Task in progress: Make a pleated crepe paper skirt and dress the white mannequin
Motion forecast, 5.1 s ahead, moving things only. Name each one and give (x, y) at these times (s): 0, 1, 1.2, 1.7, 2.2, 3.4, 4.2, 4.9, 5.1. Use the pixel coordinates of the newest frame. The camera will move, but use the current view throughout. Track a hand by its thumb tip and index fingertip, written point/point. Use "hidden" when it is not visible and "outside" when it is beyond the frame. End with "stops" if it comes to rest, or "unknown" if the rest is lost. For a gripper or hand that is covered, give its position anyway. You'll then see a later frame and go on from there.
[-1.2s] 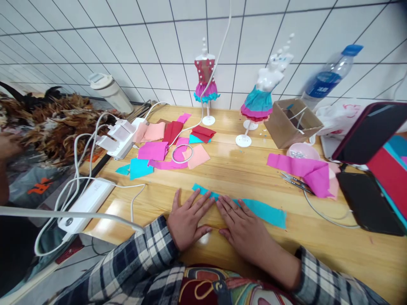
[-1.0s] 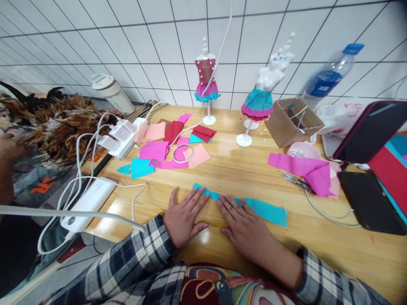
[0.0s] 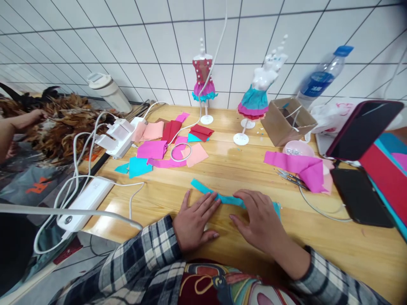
teal crepe paper strip: (234, 201) (230, 203) (231, 204) (231, 205) (234, 206) (237, 206) (236, 205) (242, 208) (243, 207)
left hand: (220, 236)/(221, 201) (213, 227)/(217, 200) (216, 227)/(221, 202) (222, 229)/(224, 204) (225, 233)/(228, 208) (231, 235)/(234, 206) (232, 233)/(240, 208) (232, 230)/(237, 209) (233, 229)/(241, 210)
right hand: (233, 214)/(232, 201) (238, 204)/(239, 209) (239, 207)/(238, 204) (239, 207)/(241, 202) (239, 216)/(240, 205) (244, 210)/(250, 218) (246, 209)/(254, 218) (267, 223)/(271, 227) (260, 217)/(269, 223)

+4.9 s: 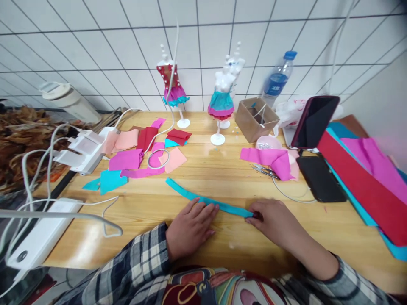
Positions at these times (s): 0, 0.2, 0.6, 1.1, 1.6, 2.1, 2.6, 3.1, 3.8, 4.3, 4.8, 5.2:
teal crepe paper strip: (224, 208) (229, 206) (235, 206) (222, 198) (217, 196) (215, 197) (218, 199) (218, 192) (216, 193) (211, 192) (215, 192) (217, 202)
left hand: (215, 232)/(219, 209) (217, 230)/(223, 209) (220, 230)/(225, 211) (220, 233)/(227, 210) (221, 233)/(229, 209) (219, 233)/(228, 208) (204, 224)/(211, 199) (194, 208)/(198, 185) (185, 192)/(187, 174) (185, 189)/(188, 188) (183, 190)/(187, 191) (189, 194)/(193, 193)
right hand: (248, 218)/(252, 221) (241, 214)/(249, 217) (244, 208)/(250, 214) (231, 230)/(226, 208) (256, 219)/(251, 203) (238, 227)/(233, 205) (243, 226)/(237, 207) (250, 222)/(245, 203) (257, 208)/(251, 202) (238, 195)/(237, 195) (248, 195)/(240, 196) (245, 200)/(240, 201)

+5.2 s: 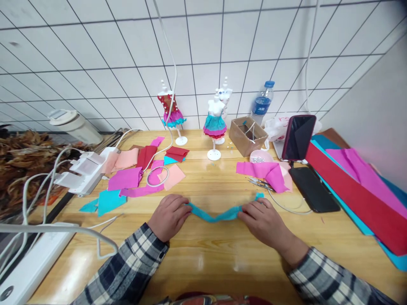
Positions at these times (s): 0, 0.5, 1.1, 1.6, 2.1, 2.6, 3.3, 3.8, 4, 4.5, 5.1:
teal crepe paper strip: (215, 219) (219, 224) (225, 209) (231, 202) (231, 202) (231, 202) (231, 202) (231, 202) (231, 202) (231, 202) (226, 195)
white mannequin with teal and pink skirt: (215, 125) (215, 125) (215, 125) (215, 125) (218, 121) (186, 124) (199, 140) (191, 133) (205, 136) (231, 150) (194, 143)
left hand: (188, 212)/(192, 210) (210, 222)/(211, 218) (207, 218)/(215, 216) (192, 172)/(195, 167) (218, 144)/(218, 148) (199, 169)/(203, 167) (201, 174)/(203, 181) (200, 173)/(202, 173) (202, 176)/(203, 173) (207, 184)/(207, 191) (201, 164)/(202, 162)
right hand: (244, 215)/(240, 217) (242, 219)/(236, 219) (241, 212)/(231, 214) (243, 186)/(237, 186) (231, 191)/(225, 192) (217, 152)/(203, 149) (226, 157)/(221, 160) (223, 160)/(220, 156) (236, 147)/(233, 147) (239, 147)/(238, 153) (231, 199)/(225, 191)

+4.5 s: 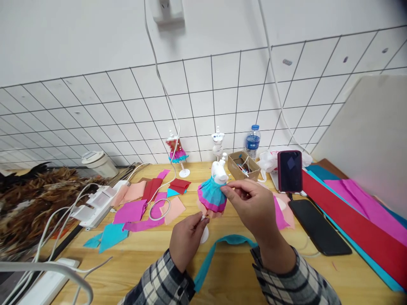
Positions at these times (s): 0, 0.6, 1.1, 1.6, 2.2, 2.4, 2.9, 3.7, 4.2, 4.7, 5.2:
teal crepe paper strip: (224, 239) (225, 230) (227, 239) (221, 246) (215, 249) (210, 248) (225, 258) (219, 258) (218, 248) (219, 249) (229, 252)
white mannequin with teal and pink skirt: (213, 192) (194, 178) stops
thin white tape roll: (160, 208) (160, 208) (160, 208) (160, 208) (160, 208) (160, 208) (160, 208) (160, 208) (160, 208) (160, 205) (143, 202)
left hand: (205, 218)/(206, 225) (203, 196)/(204, 193) (193, 209)/(189, 204) (202, 249)/(205, 243) (197, 251)/(201, 253) (198, 251)/(201, 253) (200, 258)/(204, 254) (201, 251)/(200, 242) (185, 234)/(184, 226) (159, 214)/(159, 213) (146, 211)/(145, 209)
right hand: (226, 186)/(227, 190) (231, 235)/(225, 225) (236, 236)/(233, 238) (228, 247)/(227, 239) (220, 243)/(222, 243) (218, 246)/(220, 246) (223, 241)/(222, 238) (249, 280)/(230, 266) (242, 267)/(229, 241) (225, 291)/(215, 248) (271, 239)/(268, 232)

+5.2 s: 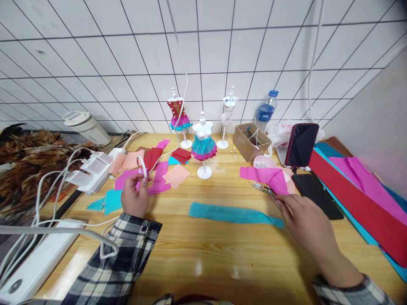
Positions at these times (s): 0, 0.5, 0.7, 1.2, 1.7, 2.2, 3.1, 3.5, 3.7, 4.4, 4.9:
thin white tape roll: (142, 169) (193, 198) (192, 197) (193, 200) (208, 197) (206, 198) (207, 199) (199, 197) (195, 202) (192, 199) (153, 178)
small black thread snips: (265, 190) (262, 185) (256, 203) (229, 212) (229, 216) stops
short piece of white tape: hidden hidden hidden hidden hidden hidden hidden (218, 205) (217, 208) (218, 216) (217, 217)
left hand: (147, 179)/(145, 176) (190, 212)/(193, 213) (192, 213)/(194, 213) (194, 216)/(195, 216) (209, 210)/(209, 212) (213, 213)/(213, 214) (209, 213)/(212, 210) (200, 205)/(202, 204) (195, 202)/(195, 205) (191, 204)/(190, 198) (156, 181)/(151, 178)
right hand: (274, 206)/(270, 200) (264, 187)/(266, 187) (256, 203)/(257, 203) (230, 218)/(237, 222) (220, 209)/(221, 199) (216, 212)/(218, 208) (224, 207)/(224, 210) (235, 204)/(234, 208) (228, 214)/(225, 218) (227, 215)/(225, 221) (232, 223)/(230, 227)

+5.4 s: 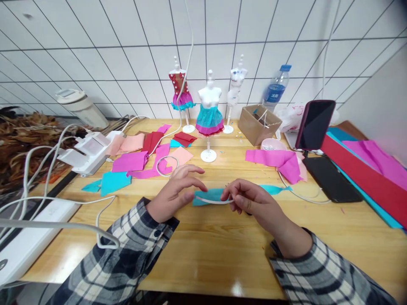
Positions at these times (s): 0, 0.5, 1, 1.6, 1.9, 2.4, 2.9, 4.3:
short piece of white tape: (214, 201) (206, 191) (206, 186) (196, 195) (195, 196) (195, 197) (196, 196) (198, 195)
left hand: (194, 192)/(205, 193) (200, 194)/(201, 196) (199, 190)/(201, 188) (196, 200)/(192, 194) (195, 201)/(192, 195) (194, 201)/(191, 195) (194, 197)/(191, 195) (190, 197)/(190, 193)
right hand: (233, 196)/(235, 201) (242, 181)/(246, 159) (212, 183)/(210, 186) (201, 193)/(198, 185) (200, 193)/(203, 188) (200, 193)/(204, 190) (201, 194)/(204, 192) (208, 193)/(211, 190)

